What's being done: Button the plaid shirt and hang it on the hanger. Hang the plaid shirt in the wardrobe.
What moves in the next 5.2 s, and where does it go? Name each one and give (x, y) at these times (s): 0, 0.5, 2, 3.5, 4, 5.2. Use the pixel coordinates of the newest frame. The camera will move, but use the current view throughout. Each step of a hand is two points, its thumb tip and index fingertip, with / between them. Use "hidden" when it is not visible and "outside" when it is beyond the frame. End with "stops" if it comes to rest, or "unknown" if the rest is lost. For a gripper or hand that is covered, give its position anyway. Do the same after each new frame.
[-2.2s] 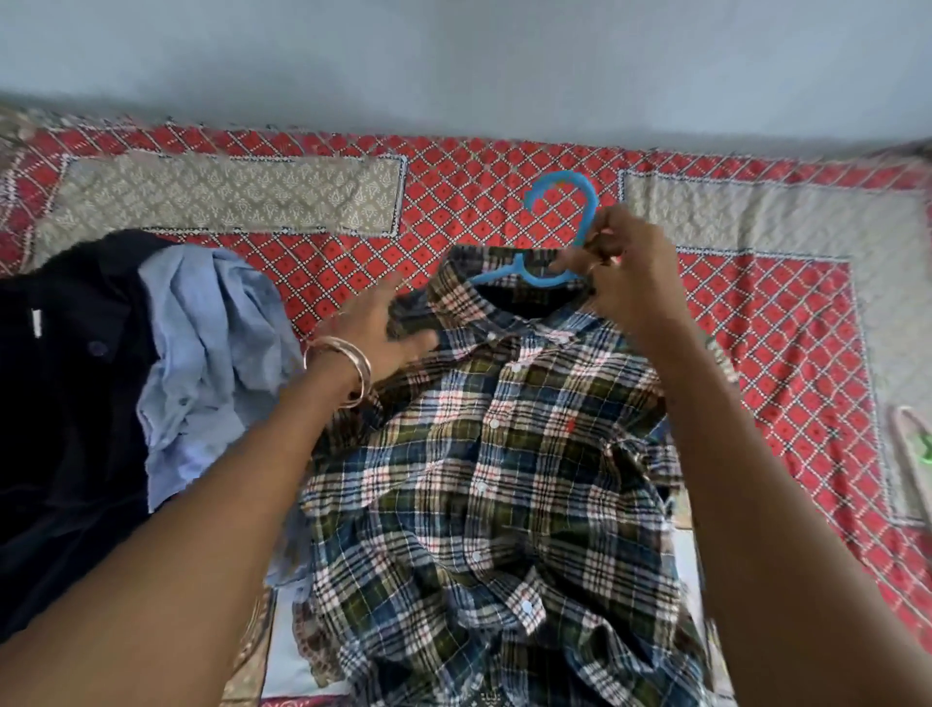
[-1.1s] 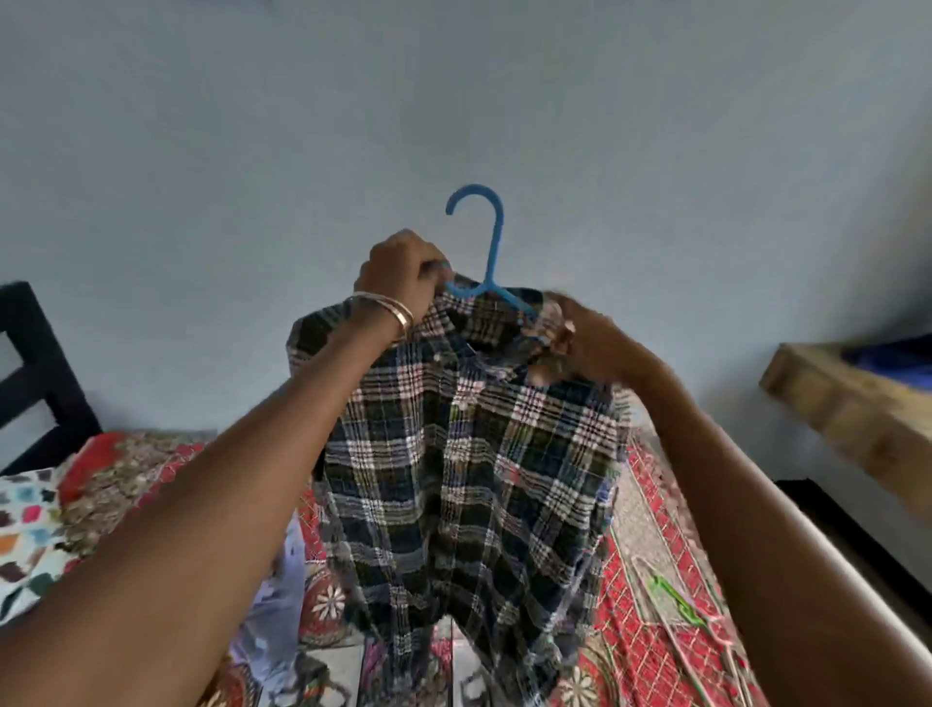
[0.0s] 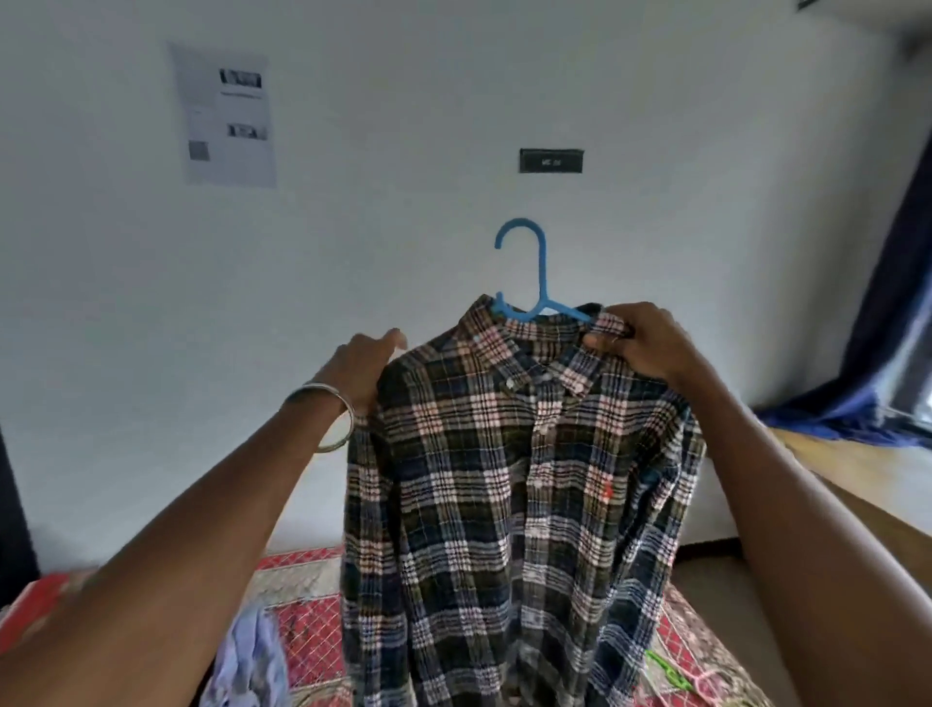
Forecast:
plaid shirt: (517, 510) (692, 640) hidden hidden hidden hidden
blue plastic hanger: (543, 300) (804, 320) hidden hidden hidden hidden
left hand: (378, 378)/(395, 341) (635, 379)/(628, 331) unknown
right hand: (579, 340)/(598, 343) (889, 412)/outside unknown

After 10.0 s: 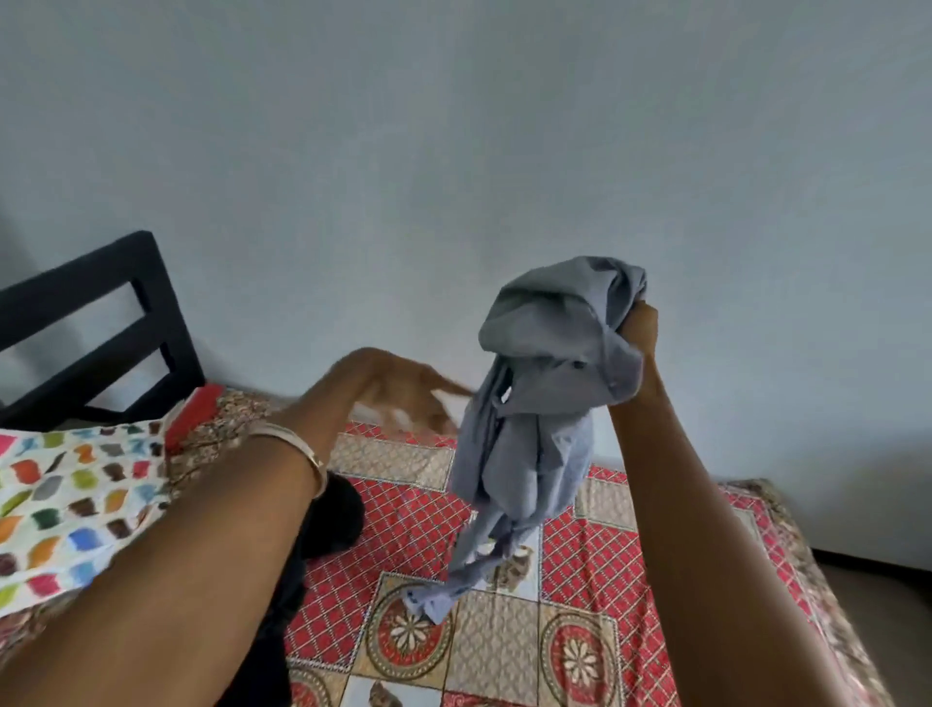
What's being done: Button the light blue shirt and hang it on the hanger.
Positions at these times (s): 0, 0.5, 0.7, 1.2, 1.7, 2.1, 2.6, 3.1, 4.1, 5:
light blue shirt: (471, 426) (662, 494) (693, 569) (650, 527) (676, 512) (603, 543) (609, 614) (728, 686) outside (545, 631)
left hand: (447, 442)/(471, 396) (584, 271)/(590, 297) (661, 284)/(665, 296) (556, 245)/(552, 250) (633, 395)/(618, 370) (582, 368)/(579, 381) (681, 331)/(694, 330) (547, 349)/(547, 337) (569, 482)/(552, 486) outside/(476, 670)

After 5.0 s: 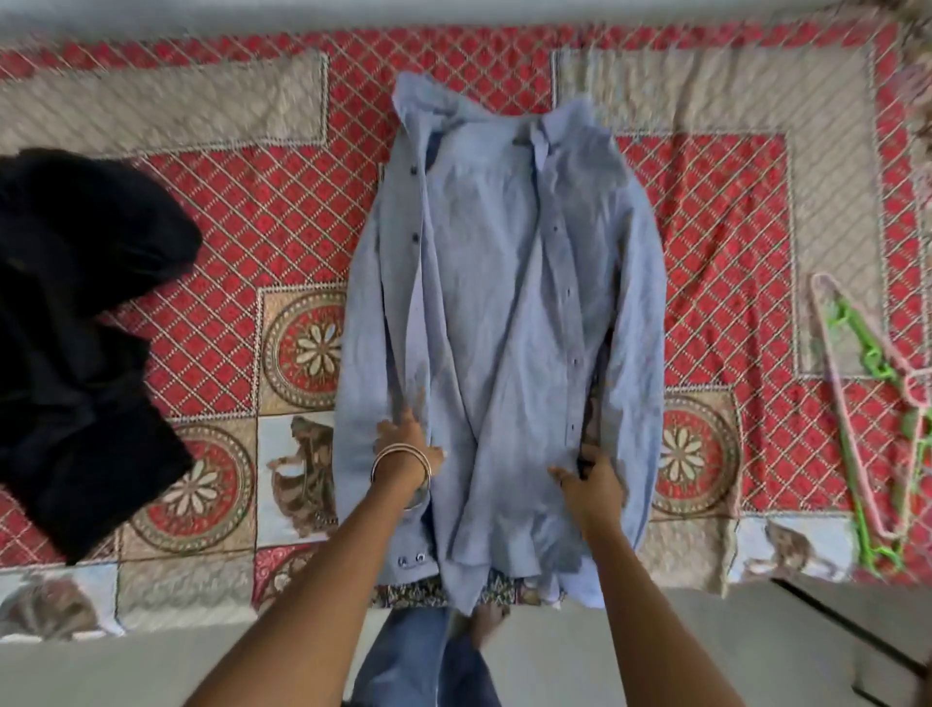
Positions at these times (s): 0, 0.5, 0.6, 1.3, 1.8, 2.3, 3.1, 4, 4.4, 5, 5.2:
light blue shirt: (498, 335) (498, 350) (496, 347) (499, 355) (499, 359) stops
left hand: (445, 448)/(404, 406) (400, 448)/(403, 435) (454, 465)/(460, 456) (481, 468)/(476, 459) (479, 476)/(480, 474) (485, 475)/(484, 473) (484, 478)/(482, 471) (479, 463)/(485, 464) (481, 468)/(481, 449) (476, 468)/(480, 454) (449, 469)/(458, 455)
right hand: (546, 463)/(571, 458) (557, 478)/(576, 476) (539, 489)/(554, 478) (526, 506)/(526, 503) (497, 483)/(499, 472) (496, 482)/(500, 469) (500, 489)/(496, 476) (493, 473)/(489, 467) (491, 467)/(486, 477) (494, 476)/(506, 444) (512, 486)/(506, 467)

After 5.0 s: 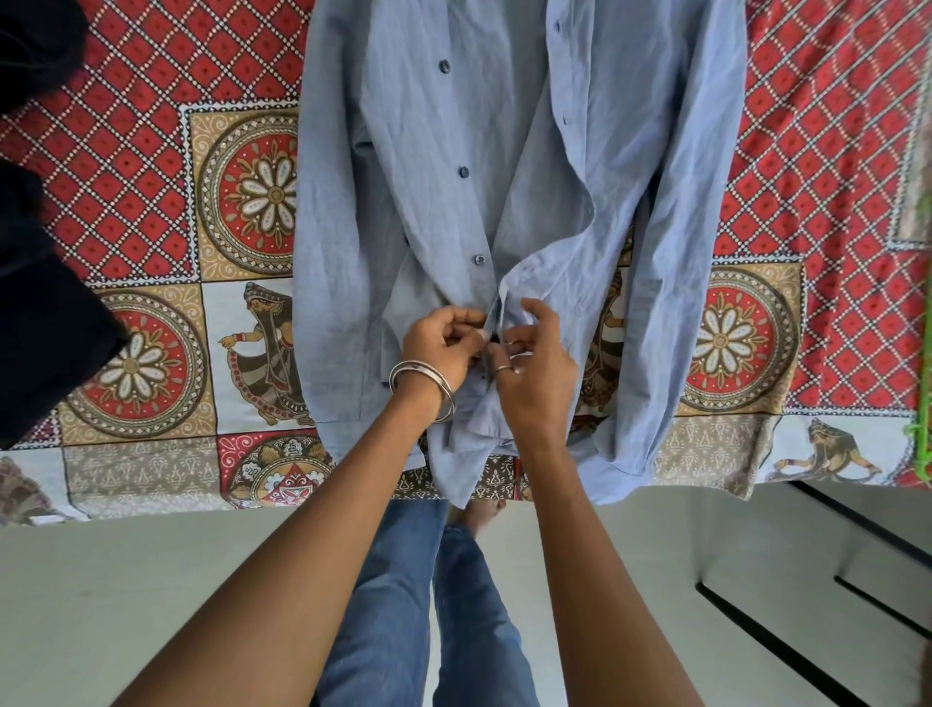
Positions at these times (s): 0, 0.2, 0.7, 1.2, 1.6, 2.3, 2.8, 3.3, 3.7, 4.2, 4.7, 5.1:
light blue shirt: (510, 197) (509, 199) (510, 194) (519, 224) (512, 251) (508, 282) (494, 258) stops
left hand: (478, 338)/(482, 320) (444, 339)/(455, 322) (437, 423)/(397, 328) (349, 295)/(348, 276) (216, 342)/(237, 332) (322, 532)/(354, 500) (436, 387)/(442, 377) (457, 383)/(454, 386) (458, 379)/(454, 384) (462, 379)/(452, 386) (445, 381)/(447, 390) (457, 385)/(451, 366)
right hand: (500, 346)/(517, 306) (523, 358)/(515, 335) (519, 424)/(522, 381) (571, 330)/(605, 312) (709, 408)/(708, 374) (584, 522)/(596, 444) (474, 408)/(490, 401) (478, 390)/(474, 384) (479, 398)/(471, 381) (458, 400)/(466, 387) (479, 406)/(480, 391) (464, 391)/(471, 388)

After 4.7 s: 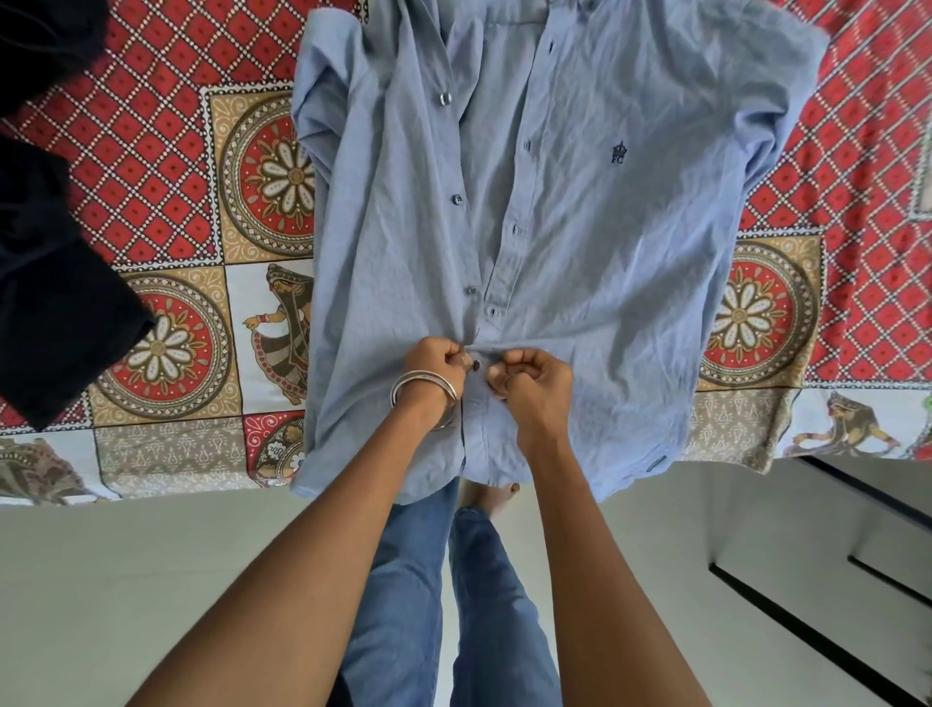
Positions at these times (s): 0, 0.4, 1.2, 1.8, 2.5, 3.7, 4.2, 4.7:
light blue shirt: (520, 236) (517, 233) (520, 240) (517, 234) (519, 226) (524, 228) (521, 218) (526, 205)
left hand: (465, 358)/(466, 367) (476, 361)/(471, 343) (446, 322)/(459, 307) (475, 291)/(474, 291) (482, 289)/(481, 292) (479, 281)/(469, 266) (471, 201)/(469, 198) (496, 198)/(492, 200)
right hand: (499, 382)/(500, 366) (485, 367)/(491, 363) (528, 333)/(526, 323) (525, 314)/(524, 332) (500, 292)/(495, 285) (509, 297)/(502, 303) (514, 209)/(529, 211) (506, 192)/(498, 195)

